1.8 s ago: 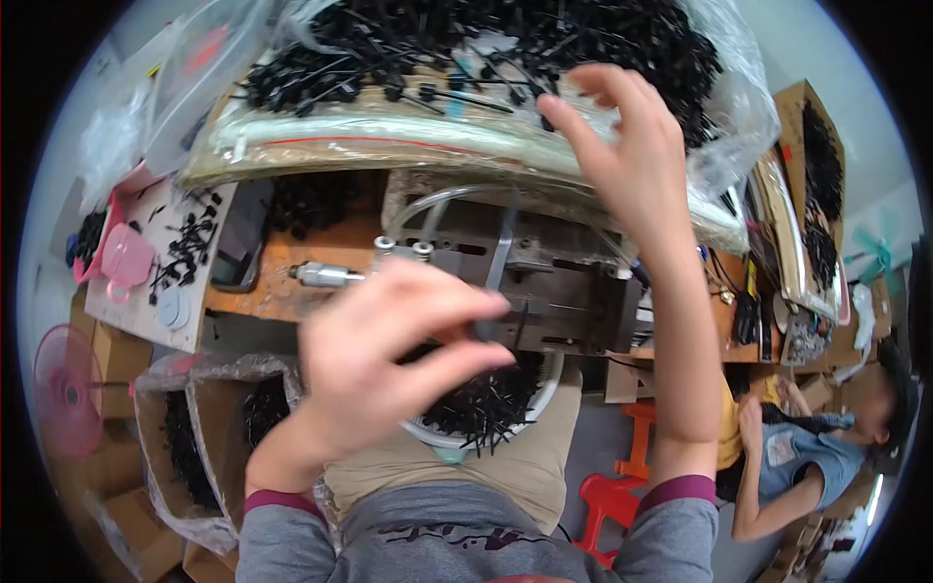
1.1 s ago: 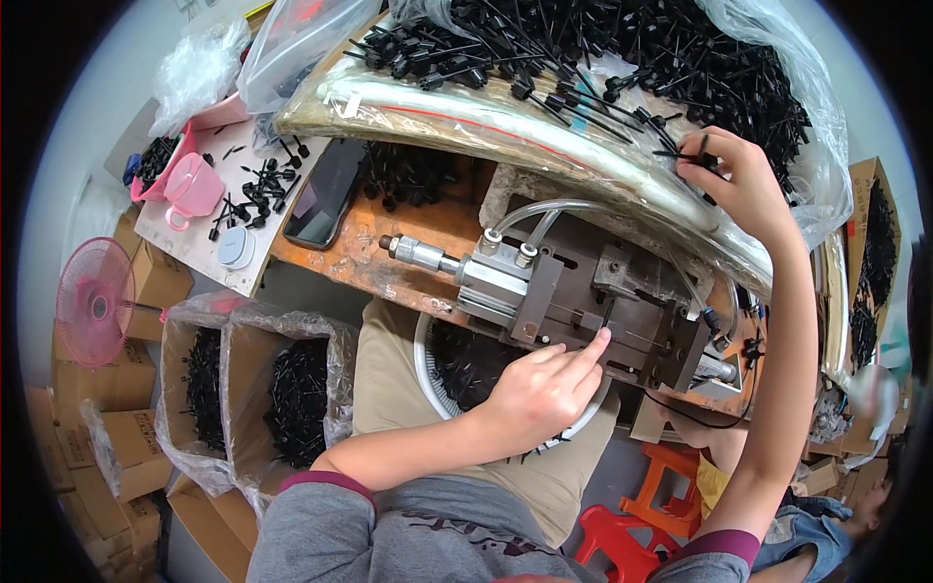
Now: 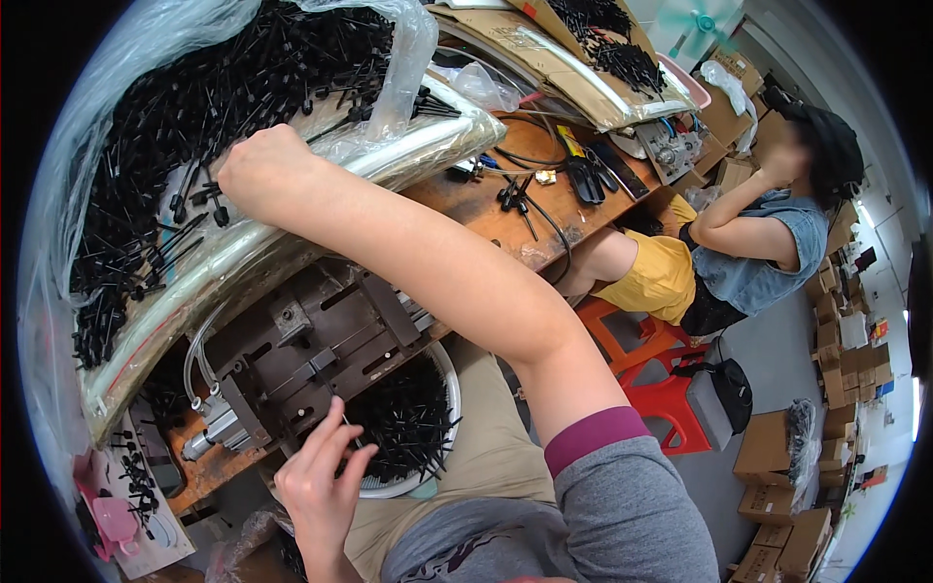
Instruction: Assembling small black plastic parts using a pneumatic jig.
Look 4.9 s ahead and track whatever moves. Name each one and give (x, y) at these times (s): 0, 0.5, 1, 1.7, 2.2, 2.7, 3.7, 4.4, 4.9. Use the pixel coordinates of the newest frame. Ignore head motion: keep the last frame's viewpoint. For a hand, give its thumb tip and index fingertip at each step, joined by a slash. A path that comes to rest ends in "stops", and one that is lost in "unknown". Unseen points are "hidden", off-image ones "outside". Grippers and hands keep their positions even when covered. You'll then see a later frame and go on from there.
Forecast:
bunch of black plastic stems: (210, 191) (198, 150) (264, 220) (429, 361) (430, 368) (404, 390) (435, 404) (421, 413) (384, 418)
black plastic stem with cap: hidden hidden hidden (315, 360) (315, 352) (322, 384) hidden hidden hidden
black plastic stem with cap: hidden hidden hidden hidden hidden (387, 408) (321, 352) hidden hidden
left hand: (368, 449)/(350, 436) (408, 492)/(390, 470) (275, 487)/(244, 414) (366, 419)/(346, 398) (364, 414)/(348, 393) (391, 458)/(387, 432) (363, 412)/(346, 397) (374, 433)/(352, 410) (413, 479)/(392, 451)
right hand: (247, 190)/(246, 187) (218, 157)/(232, 138) (233, 286)/(224, 278) (431, 318)/(417, 357) (432, 309)/(421, 352) (389, 351)/(387, 386) (420, 352)/(425, 389) (401, 359)/(401, 392) (361, 407)/(366, 431)

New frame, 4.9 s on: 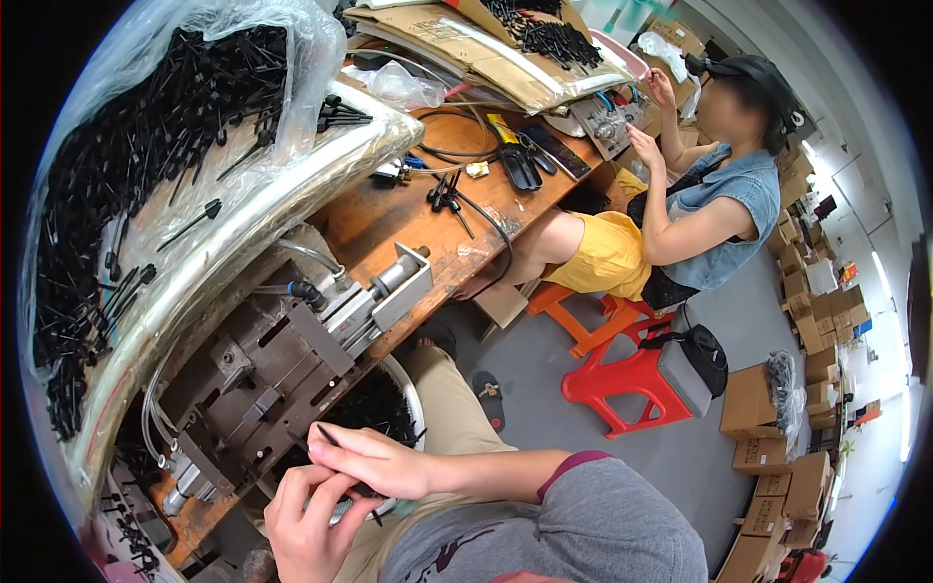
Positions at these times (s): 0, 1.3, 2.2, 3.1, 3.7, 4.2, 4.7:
bunch of black plastic stems: (338, 449) (653, 151) (671, 136) (594, 167) (402, 421) (388, 431) (355, 410)
black plastic stem with cap: hidden (311, 462) (318, 457) (282, 421) (261, 397) (257, 395) (298, 421)
left hand: (379, 505)/(352, 481) (331, 502)/(332, 482) (341, 497)/(328, 480) (337, 476)/(316, 462) (317, 450)/(299, 433) (319, 450)/(297, 432) (341, 489)/(310, 465)
right hand: (312, 442)/(324, 464) (653, 120)/(663, 118) (673, 110)/(680, 113) (587, 121)/(559, 129) (399, 427)/(394, 415) (380, 442)/(379, 434) (348, 429)/(329, 396)

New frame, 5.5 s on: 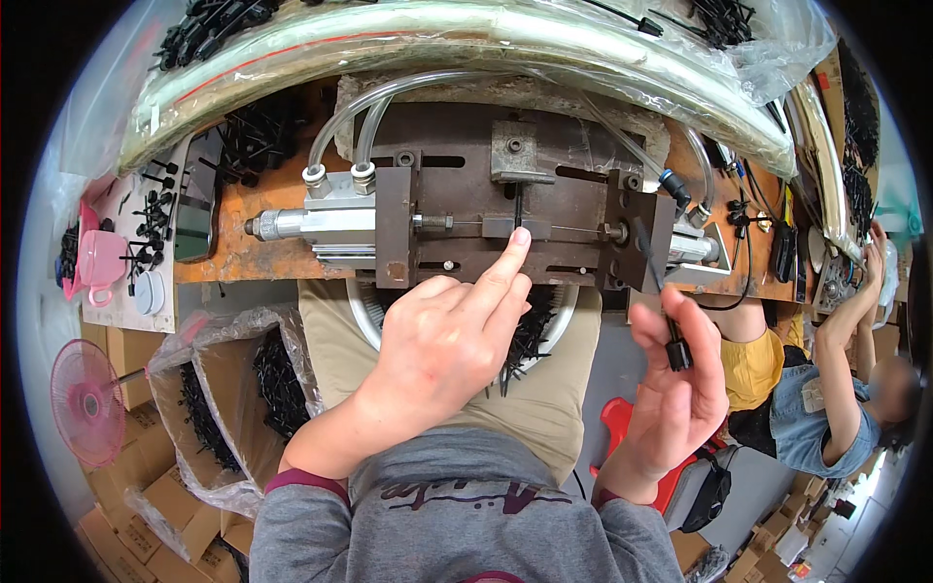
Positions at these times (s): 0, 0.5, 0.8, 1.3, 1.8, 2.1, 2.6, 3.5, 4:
white basket of black parts: (474, 321) (474, 321) (474, 321) (474, 321) (458, 316) (461, 313) (463, 312) (475, 346) (475, 346)
black plastic stem with cap: (518, 213) (452, 247) (459, 332) hidden hidden hidden hidden hidden hidden
black plastic stem with cap: (663, 303) (528, 240) (517, 213) (519, 240) hidden hidden hidden hidden hidden
black plastic stem with cap: hidden hidden hidden hidden hidden hidden hidden (581, 79) (531, 303)
left hand: (510, 312)/(512, 285) (458, 356)/(457, 322) (458, 396)/(457, 368) (452, 371)/(458, 349) (362, 279)/(342, 255) (362, 290)/(341, 253) (373, 309)/(347, 272) (453, 383)/(444, 362) (515, 385)/(525, 355)
right hand: (672, 385)/(687, 303) (528, 333)/(531, 304) (517, 310)/(516, 287) (537, 339)/(546, 314) (491, 359)/(462, 317) (473, 324)/(457, 278) (488, 365)/(484, 294) (586, 101)/(589, 105) (577, 263)/(543, 256)

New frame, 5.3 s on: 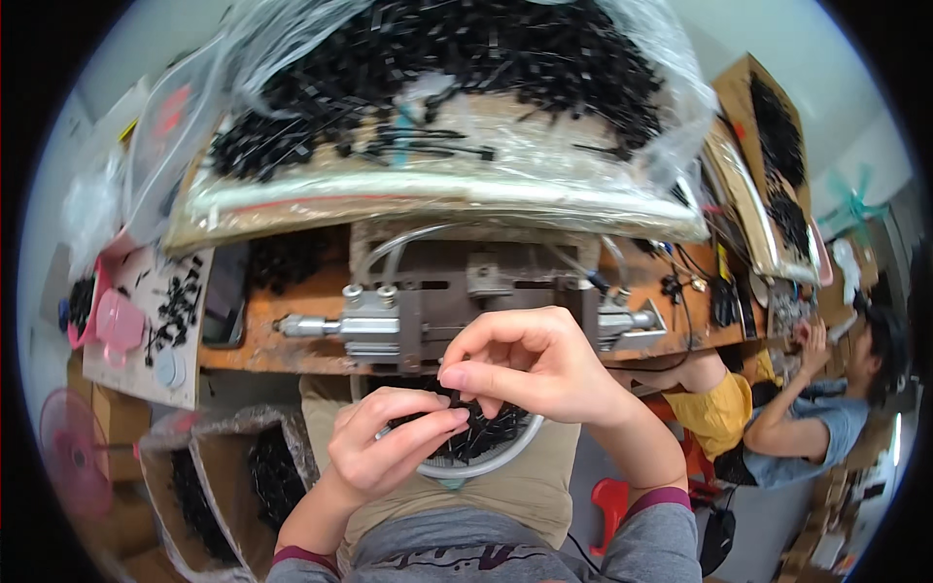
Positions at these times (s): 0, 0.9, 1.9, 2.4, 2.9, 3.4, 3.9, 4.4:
bunch of black plastic stems: (426, 144) (426, 144) (508, 329) (609, 339) (597, 351) (580, 353) (605, 361) (603, 388)
black plastic stem with cap: hidden hidden hidden hidden hidden (540, 403) (488, 326) (485, 316)
left hand: (453, 428)/(459, 411) (439, 402)/(438, 368) (458, 387)/(445, 319) (476, 406)/(485, 383) (481, 394)/(487, 371) (508, 448)/(527, 422) (477, 399)/(489, 374) (481, 395)/(485, 369)
right hand: (452, 380)/(446, 373) (622, 158)/(625, 147) (542, 312)/(530, 274) (583, 333)/(596, 314) (595, 336)/(584, 329) (560, 351)/(536, 353) (601, 356)/(575, 345) (573, 381)/(589, 352)

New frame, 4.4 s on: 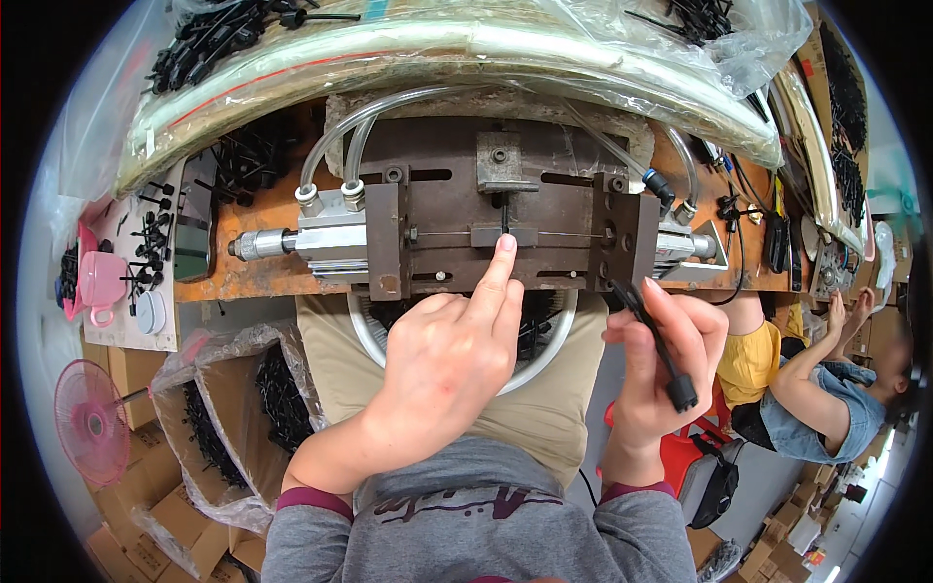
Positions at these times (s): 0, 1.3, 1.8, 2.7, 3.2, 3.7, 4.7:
black plastic stem with cap: hidden (505, 222) (492, 277) (468, 381) (472, 396) (475, 395) (480, 399)
black plastic stem with cap: hidden (587, 342) (509, 224) hidden hidden hidden hidden
left hand: (495, 323)/(501, 290) (494, 318)/(504, 289) (465, 398)/(475, 373) (447, 431)/(453, 413) (458, 459)/(463, 433) (461, 458)/(466, 434) (465, 459)/(472, 438)
right hand: (617, 324)/(644, 288) (546, 364)/(588, 335) (522, 325)/(517, 296) (475, 392)/(470, 372) (467, 400)/(469, 397) (464, 401)/(476, 397) (475, 408)/(474, 400)

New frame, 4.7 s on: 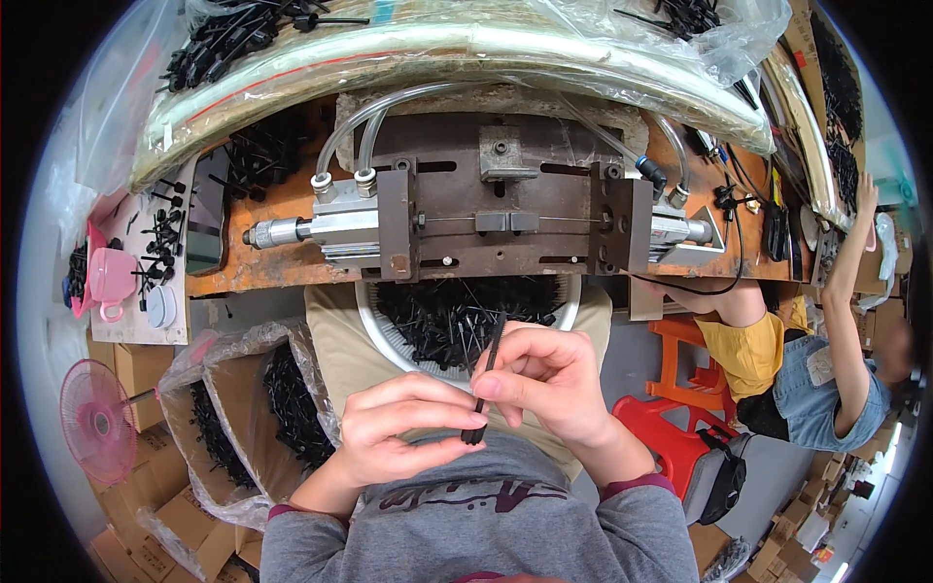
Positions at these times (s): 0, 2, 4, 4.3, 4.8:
left hand: (472, 441)/(479, 417) outside (468, 410)/(484, 398) (483, 410)/(501, 387) (480, 406)/(504, 387)
right hand: (481, 386)/(480, 379) (611, 54)/(598, 42) (593, 24)/outside (574, 31)/outside (643, 2)/outside

